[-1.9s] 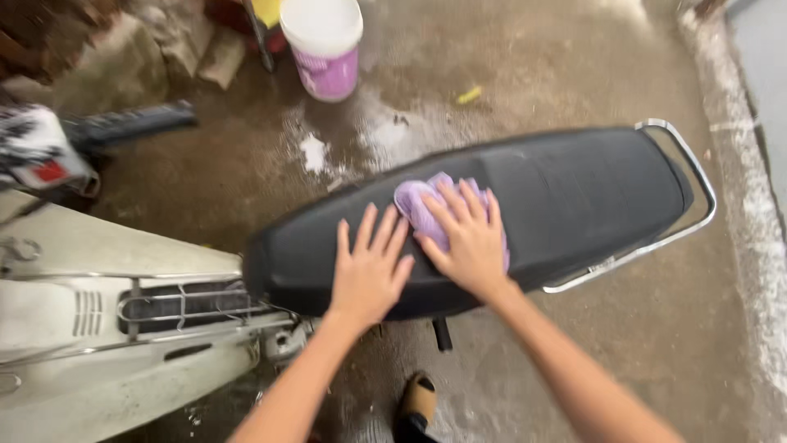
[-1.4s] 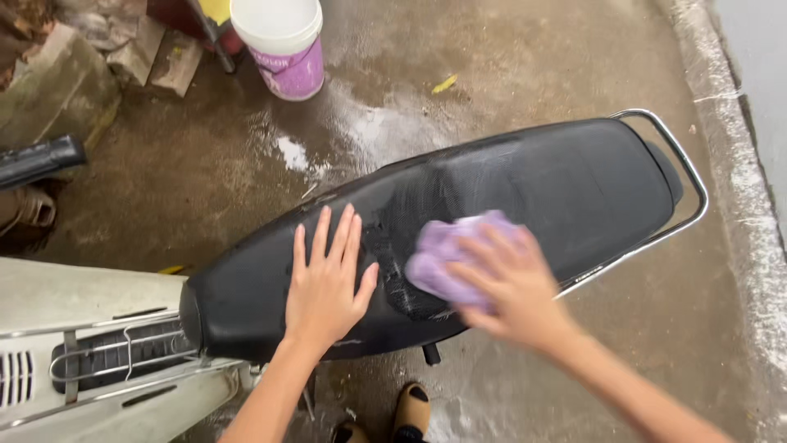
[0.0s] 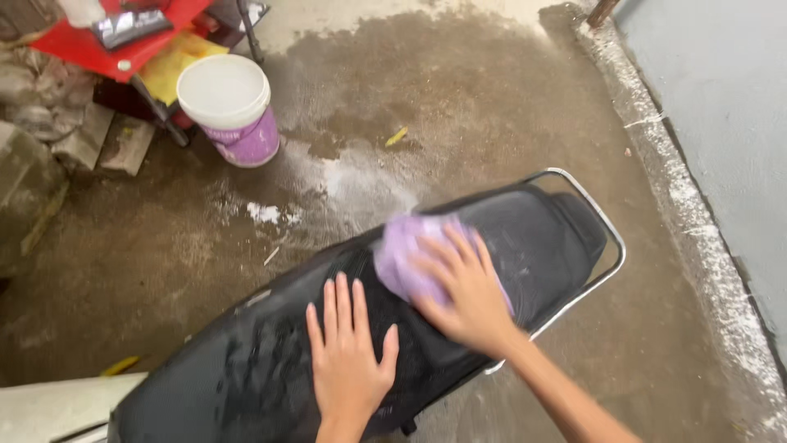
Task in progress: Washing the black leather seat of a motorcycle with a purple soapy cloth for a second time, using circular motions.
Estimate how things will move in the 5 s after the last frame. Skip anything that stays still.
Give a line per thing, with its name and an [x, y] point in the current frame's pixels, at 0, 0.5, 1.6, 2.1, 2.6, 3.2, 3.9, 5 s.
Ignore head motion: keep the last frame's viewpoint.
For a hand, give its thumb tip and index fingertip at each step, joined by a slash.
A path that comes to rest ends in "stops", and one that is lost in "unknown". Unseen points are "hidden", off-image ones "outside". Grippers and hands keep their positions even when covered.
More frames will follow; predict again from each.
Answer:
purple cloth: [430, 262] [509, 231] [488, 250] [440, 212] [416, 240] [499, 199] [533, 264] [520, 199]
left hand: [393, 329]/[357, 282] [397, 326]/[366, 282] [393, 327]/[372, 287] [388, 325]/[368, 288] [378, 328]/[369, 287] [371, 327]/[364, 290] [374, 323]/[365, 288] [368, 323]/[361, 288]
right hand: [417, 296]/[407, 260] [491, 253]/[491, 225] [486, 273]/[476, 237] [426, 205]/[430, 195] [421, 250]/[412, 224] [483, 198]/[491, 188] [524, 304]/[526, 269] [505, 200]/[511, 175]

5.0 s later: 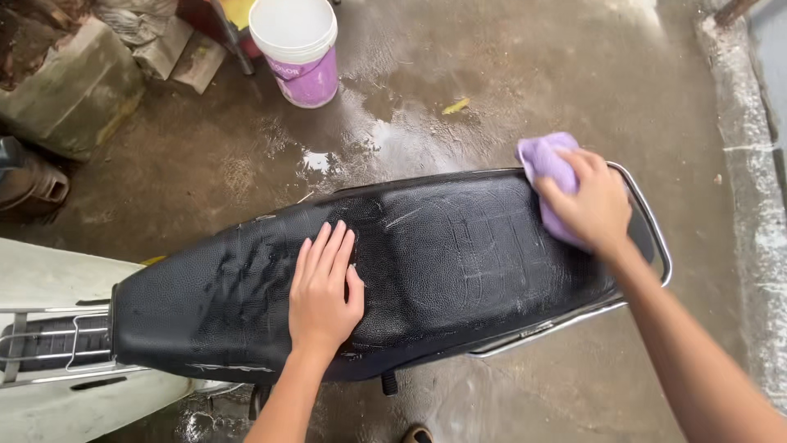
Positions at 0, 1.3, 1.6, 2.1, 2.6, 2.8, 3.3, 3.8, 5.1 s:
purple cloth: [556, 185] [610, 275] [430, 328] [455, 342] [459, 334] [575, 301] [535, 320] [541, 320] [505, 281]
left hand: [350, 268]/[352, 231] [371, 276]/[369, 232] [371, 273]/[371, 234] [370, 276]/[368, 234] [370, 276]/[368, 234] [371, 280]/[368, 237] [371, 279]/[369, 237] stops
right hand: [538, 182]/[554, 156] [584, 272]/[633, 283] [394, 319]/[449, 323] [445, 328]/[488, 351] [458, 317]/[495, 343] [566, 290]/[594, 311] [531, 304]/[558, 333] [548, 311]/[559, 325] [477, 319]/[483, 277]

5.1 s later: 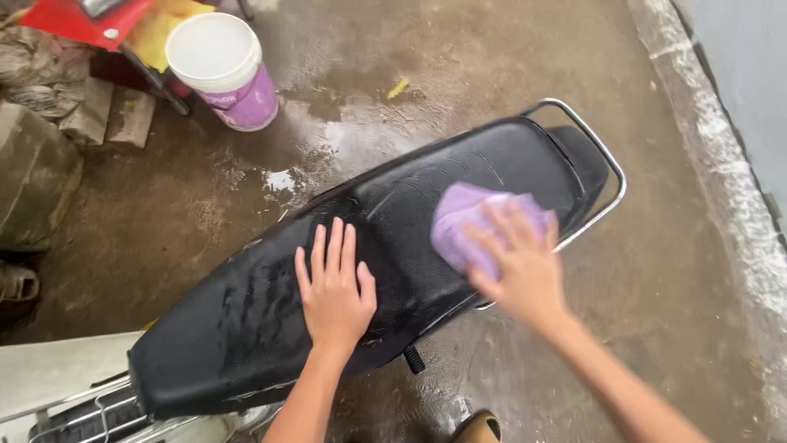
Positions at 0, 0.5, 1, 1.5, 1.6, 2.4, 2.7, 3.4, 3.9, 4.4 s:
purple cloth: [486, 230] [487, 199] [449, 156] [429, 190] [461, 170] [405, 226] [527, 155] [428, 192] [425, 179] [423, 165]
left hand: [361, 266]/[352, 226] [360, 259]/[349, 222] [351, 263]/[346, 224] [346, 262]/[342, 225] [346, 261]/[341, 226] [340, 262]/[338, 230] [345, 265]/[338, 231] [340, 265]/[335, 232] [341, 262]/[335, 228] [341, 260]/[315, 223]
right hand: [472, 271]/[466, 232] [482, 242]/[470, 198] [416, 159]/[424, 149] [435, 232]/[410, 202] [453, 199]/[440, 169] [392, 270]/[378, 227] [497, 165]/[510, 139] [410, 220]/[401, 182] [399, 191]/[398, 159] [395, 172]/[414, 174]

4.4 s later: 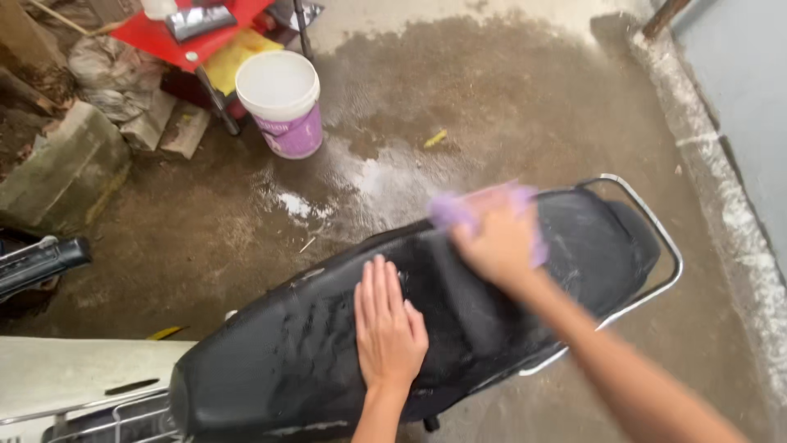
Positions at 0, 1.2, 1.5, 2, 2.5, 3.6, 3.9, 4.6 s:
purple cloth: [489, 221] [337, 304] [354, 283] [307, 281] [223, 329] [362, 253] [291, 277] [191, 357]
left hand: [406, 304]/[389, 263] [386, 292]/[370, 265] [373, 253]/[358, 241] [357, 247]/[360, 243] [236, 303]/[234, 305] [383, 220]/[384, 223] [311, 254]/[307, 259] [212, 311]/[218, 313]
right hand: [463, 225]/[477, 228] [401, 287]/[391, 256] [416, 273]/[405, 260] [415, 272]/[404, 258] [416, 269]/[407, 260] [411, 274]/[406, 261] stops

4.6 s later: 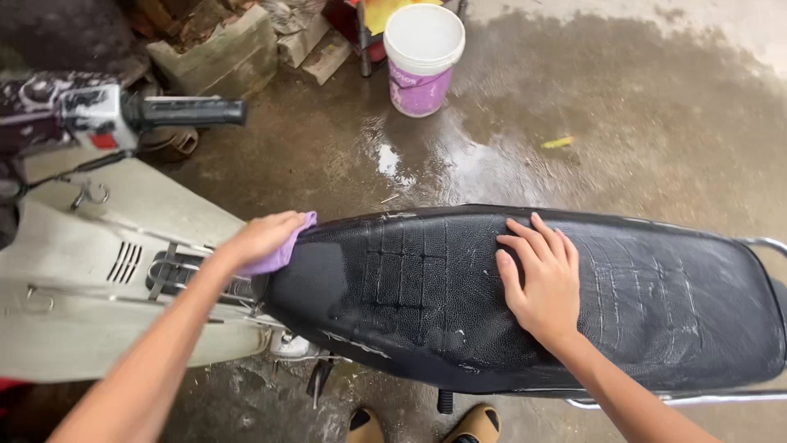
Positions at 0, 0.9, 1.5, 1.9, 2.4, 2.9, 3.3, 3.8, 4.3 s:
purple cloth: [278, 244] [276, 241] [268, 249] [332, 278] [339, 280] [323, 278] [334, 281] [374, 297] [332, 293]
left hand: [308, 212]/[308, 218] [299, 216]/[305, 228] [325, 230]/[325, 227] [371, 280]/[354, 233] [357, 254]/[335, 229] [337, 256]/[315, 229] [375, 293]/[341, 255] [415, 320]/[386, 269] [361, 320]/[342, 270]

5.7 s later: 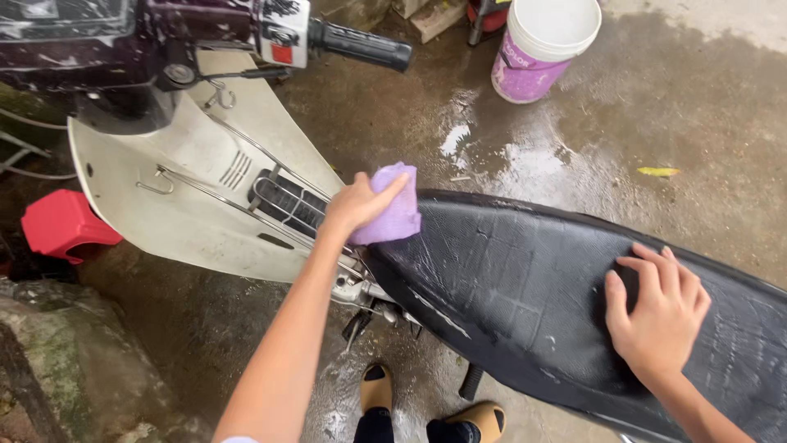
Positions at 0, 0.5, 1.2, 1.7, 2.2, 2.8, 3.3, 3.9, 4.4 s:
purple cloth: [387, 207] [377, 218] [420, 195] [385, 209] [366, 242] [388, 273] [443, 315] [420, 313] [461, 340]
left hand: [405, 176]/[371, 188] [384, 192]/[358, 189] [453, 185]/[430, 193] [401, 184]/[392, 171] [361, 217]/[359, 213] [395, 269]/[372, 248] [468, 311]/[446, 288] [436, 308]/[406, 291] [494, 339]/[467, 313]
right hand: [614, 279]/[622, 265] [613, 279]/[621, 265] [614, 279]/[623, 269] [613, 275]/[621, 263] [617, 280]/[623, 269] [615, 281]/[625, 272] [528, 372]/[524, 307] [544, 377]/[502, 332] [561, 333]/[528, 287]

